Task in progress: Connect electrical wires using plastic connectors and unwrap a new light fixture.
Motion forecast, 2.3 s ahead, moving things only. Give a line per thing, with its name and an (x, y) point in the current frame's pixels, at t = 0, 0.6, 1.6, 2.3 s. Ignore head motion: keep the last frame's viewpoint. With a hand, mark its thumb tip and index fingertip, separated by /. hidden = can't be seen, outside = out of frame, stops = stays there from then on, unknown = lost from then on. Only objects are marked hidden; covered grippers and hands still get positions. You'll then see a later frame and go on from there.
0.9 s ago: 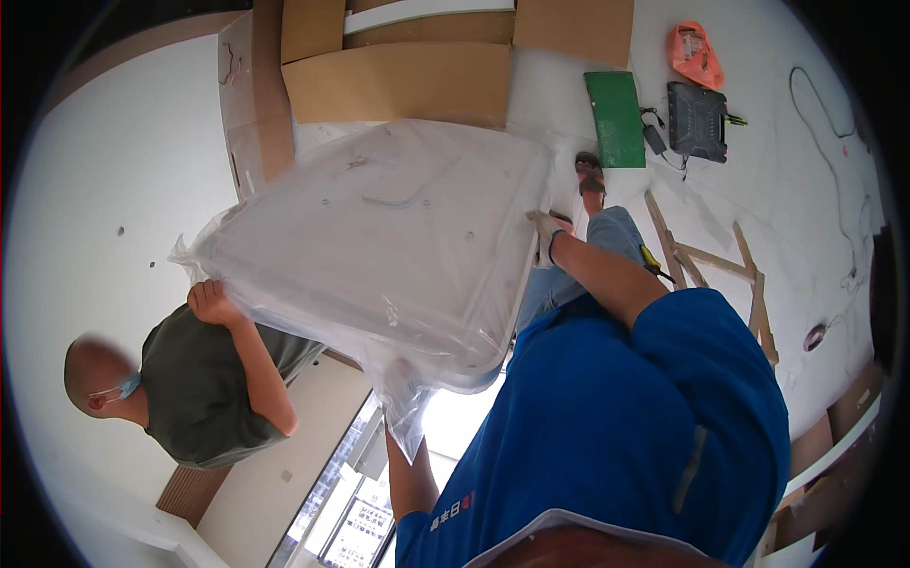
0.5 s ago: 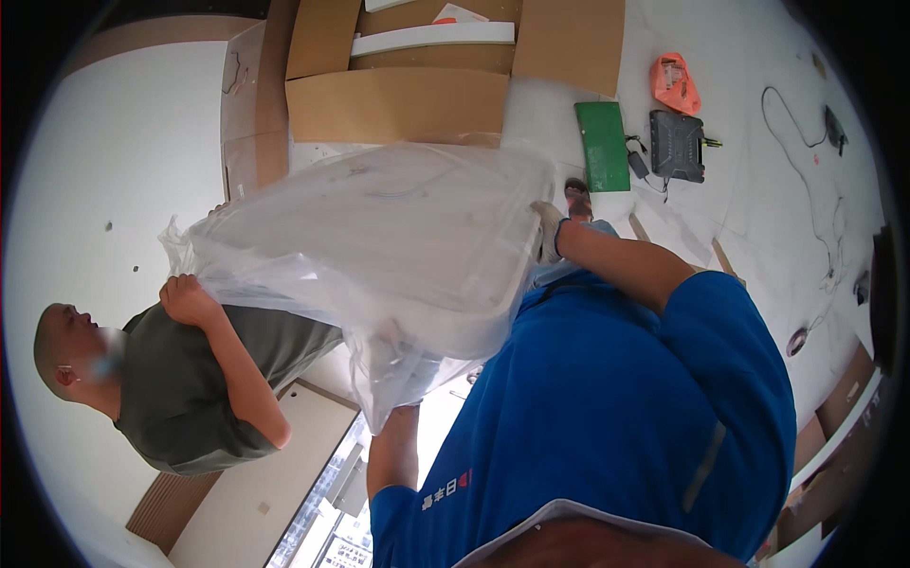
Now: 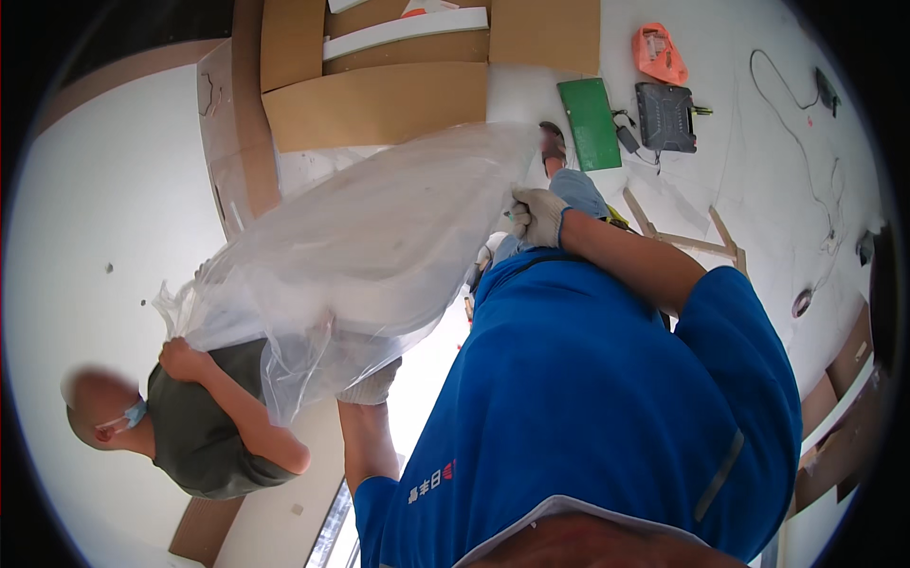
white square ceiling light fixture: (377, 248) (367, 221) (396, 225) (361, 250)
clear plastic wrapping bag: (355, 256) (352, 232) (359, 219) (341, 236)
left hand: (325, 313)/(350, 293) (326, 305)/(349, 285) (370, 245)/(397, 265) (318, 297)/(349, 299)
right hand: (507, 184)/(517, 200) (496, 209)/(505, 216) (528, 194)/(534, 190) (525, 215)/(536, 195)

